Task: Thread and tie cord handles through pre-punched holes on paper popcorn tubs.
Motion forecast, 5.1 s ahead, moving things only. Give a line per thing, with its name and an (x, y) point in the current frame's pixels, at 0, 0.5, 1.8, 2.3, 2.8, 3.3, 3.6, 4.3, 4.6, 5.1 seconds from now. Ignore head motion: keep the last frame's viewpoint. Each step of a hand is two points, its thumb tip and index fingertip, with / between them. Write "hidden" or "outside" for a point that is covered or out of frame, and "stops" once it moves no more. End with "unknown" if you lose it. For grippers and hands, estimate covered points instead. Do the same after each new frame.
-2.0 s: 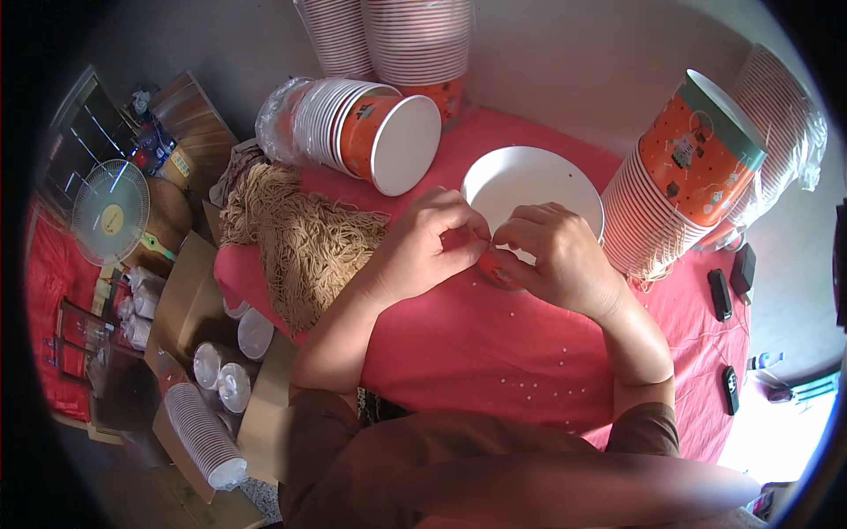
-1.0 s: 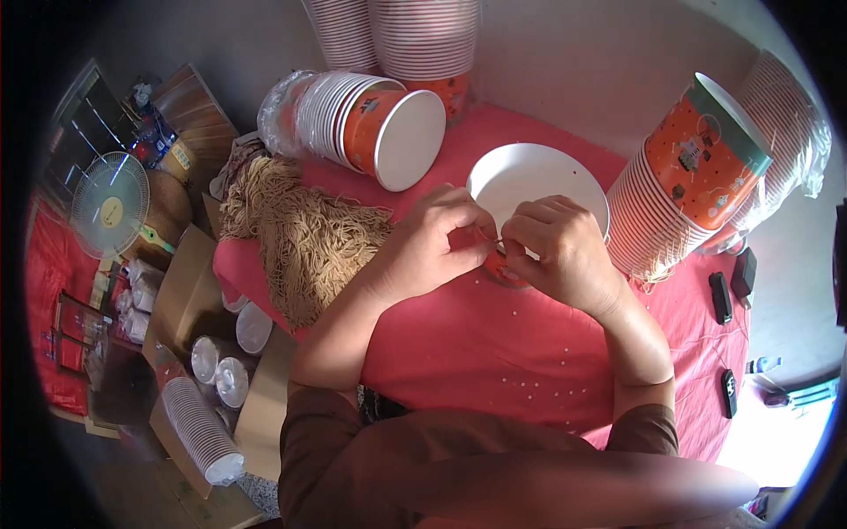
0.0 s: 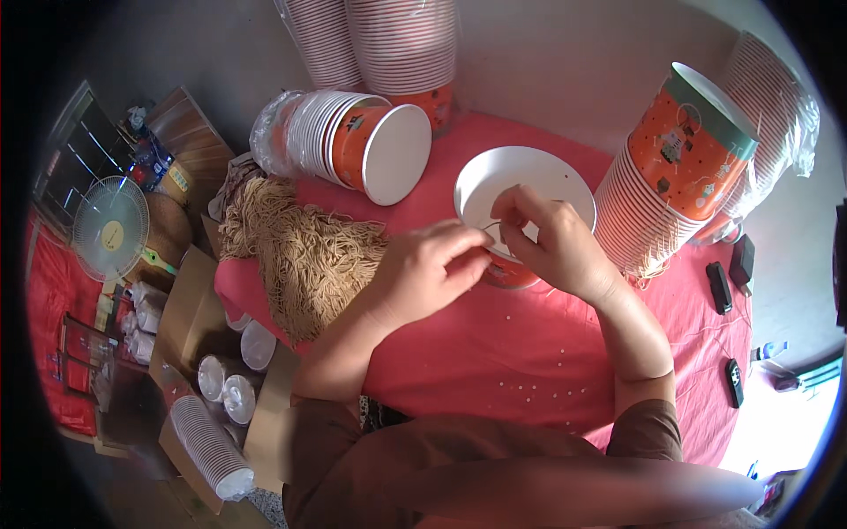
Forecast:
orange paper popcorn tub: (521, 212) (509, 230) (495, 201) (493, 200) (493, 200) (493, 200) (493, 200) (500, 196) (516, 174) (535, 168)
tan handle cord: (494, 225) (500, 201) (545, 186) (554, 199) (504, 188) (498, 187) (486, 186) (496, 190) (521, 166) (535, 168)
left hand: (484, 258)/(485, 241) (453, 205)/(452, 192) (472, 257)/(482, 241) (499, 264)/(512, 268) (477, 237)/(490, 232) (483, 243)/(488, 244) (482, 242)/(487, 239) (468, 240)/(474, 230) (469, 239)/(483, 228) (473, 248)/(484, 230)
right hand: (510, 229)/(506, 219) (552, 212)/(542, 198) (582, 238)/(578, 220) (593, 179)/(590, 167) (563, 174)/(557, 149) (507, 248)/(497, 227) (506, 239)/(498, 231) (516, 231)/(513, 223) (520, 230)/(518, 222) (518, 242)/(522, 233)

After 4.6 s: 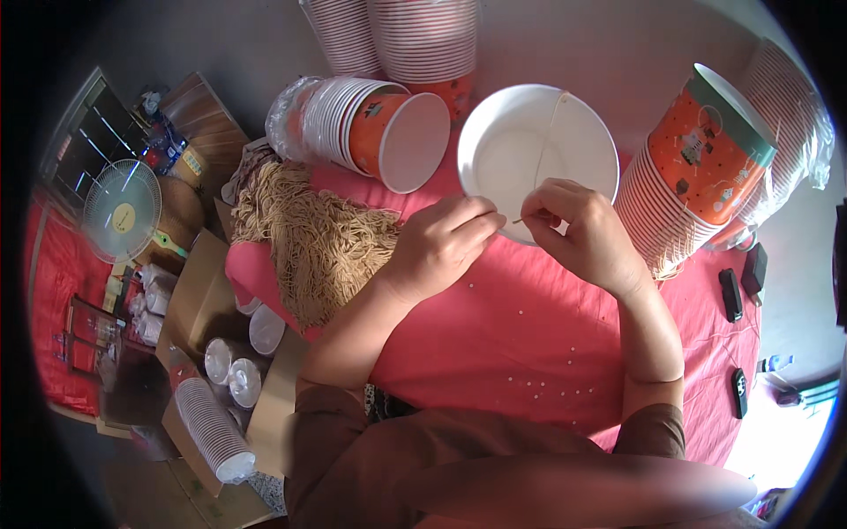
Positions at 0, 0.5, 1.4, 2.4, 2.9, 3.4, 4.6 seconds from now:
orange paper popcorn tub: (535, 167) (554, 161) (543, 181) (545, 185) (532, 206) stops
tan handle cord: (540, 159) (554, 161) (559, 177) (555, 177) (550, 187) (550, 188) (547, 178)
left hand: (484, 231)/(499, 220) (488, 240)/(501, 222) (483, 232)/(499, 218) (480, 210)/(478, 205) (462, 194)/(467, 184) (505, 242)/(507, 235) (492, 232)/(496, 228)
right hand: (536, 224)/(535, 215) (534, 236)/(539, 227) (520, 252)/(517, 237) (526, 235)/(525, 219) (535, 229)/(522, 218) (527, 234)/(504, 216) (537, 220)/(536, 215)

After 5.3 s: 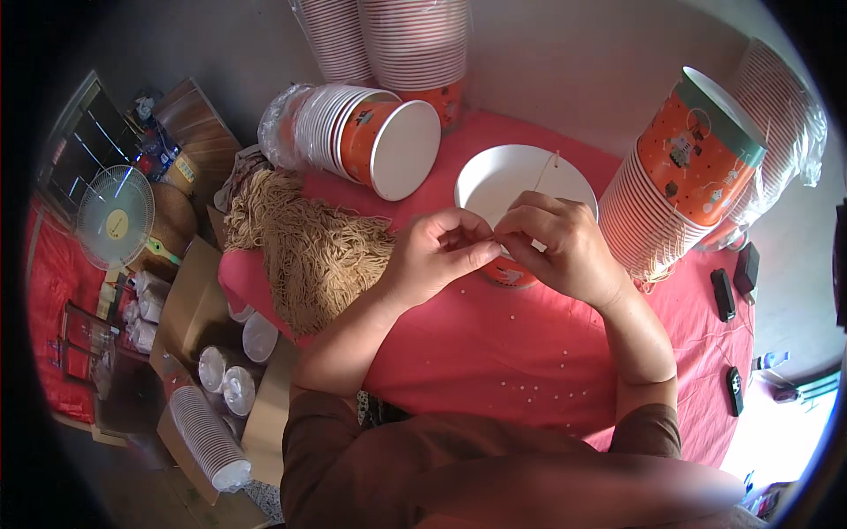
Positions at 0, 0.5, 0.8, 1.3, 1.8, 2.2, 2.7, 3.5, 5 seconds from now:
right hand: (505, 245)/(508, 233) (507, 246)/(507, 236) (511, 247)/(505, 239) (510, 248)/(508, 245) (508, 246)/(510, 244) (499, 244)/(495, 227) (506, 237)/(497, 217) (517, 243)/(514, 229) (513, 254)/(511, 243)

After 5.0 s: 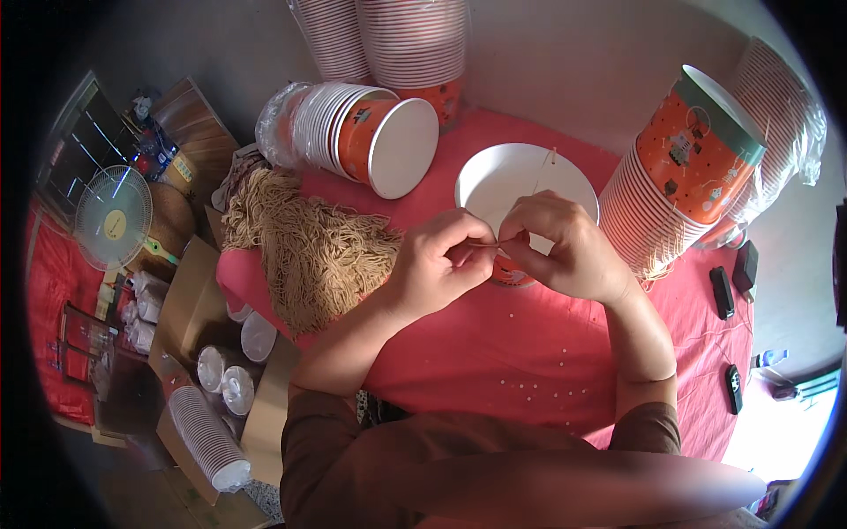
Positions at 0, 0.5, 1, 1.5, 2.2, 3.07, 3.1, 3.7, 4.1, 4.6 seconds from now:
tan handle cord: (535, 185) (533, 189) (530, 191) (535, 175) (536, 180) (496, 225) (496, 226) (509, 218) (503, 227) (505, 226)
left hand: (491, 252)/(490, 240) (489, 253)/(497, 245) (492, 257)/(494, 251) (473, 235)/(475, 228) (470, 223)/(478, 224) (476, 229)/(478, 223) (476, 229)/(476, 223) (476, 226)/(476, 221) (495, 238)/(494, 218) (487, 240)/(483, 232)
right hand: (512, 252)/(510, 241) (509, 257)/(509, 256) (505, 258)/(513, 257) (488, 249)/(491, 234) (497, 240)/(497, 225) (515, 243)/(507, 223) (516, 243)/(507, 223) (527, 222)/(528, 210) (525, 241)/(518, 218) (533, 239)/(524, 215)

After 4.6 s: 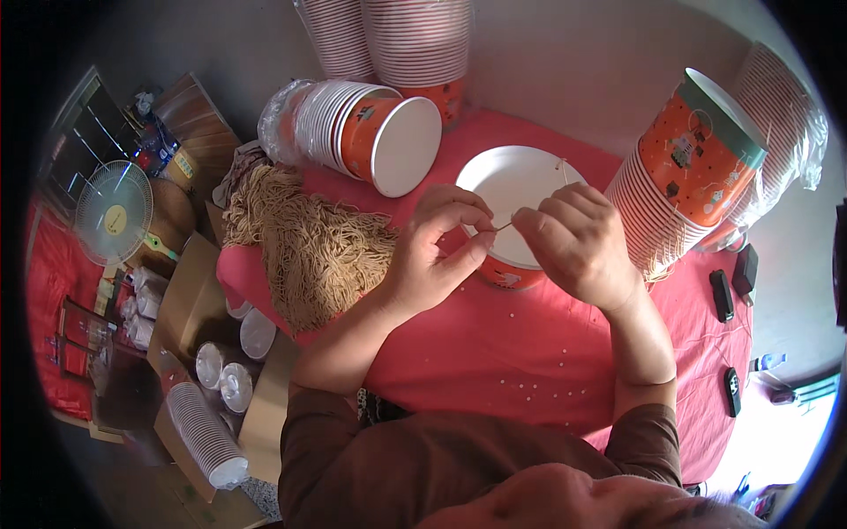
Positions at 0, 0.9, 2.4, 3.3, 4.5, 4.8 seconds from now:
orange paper popcorn tub: (520, 214) (527, 221) (731, 104) (702, 139) stops
tan handle cord: (507, 225) (551, 197) hidden hidden hidden hidden
left hand: (489, 238)/(485, 230) (493, 268)/(488, 260) (456, 191)/(460, 184) (459, 203)/(464, 200) (435, 185)/(437, 180) (382, 156)/(376, 147)
right hand: (534, 238)/(526, 214) (589, 164)/(597, 165) unknown

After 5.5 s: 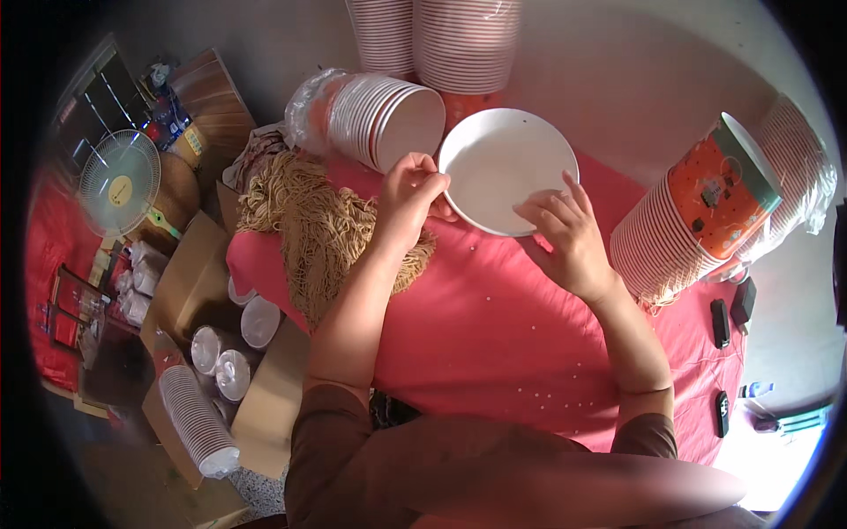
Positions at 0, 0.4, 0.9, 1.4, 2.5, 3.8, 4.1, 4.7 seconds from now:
orange paper popcorn tub: (507, 175) (527, 208) (547, 219) (545, 214) (552, 216) (565, 225) (569, 229) (574, 233)
tan handle cord: hidden hidden hidden hidden (520, 251) (530, 252) (529, 249) (580, 219)
left hand: (448, 174)/(439, 172) (474, 195)/(477, 195) (429, 186)/(430, 177) (406, 212)/(402, 204) (510, 254)/(505, 252) (518, 258)/(512, 259) (520, 260)/(514, 260) (518, 254)/(517, 243)
right hand: (525, 238)/(521, 210) (550, 251)/(545, 242) (543, 269)/(549, 259) (541, 262)/(546, 257) (541, 263)/(551, 250) (547, 249)/(538, 239) (540, 251)/(529, 243) (635, 201)/(634, 195)

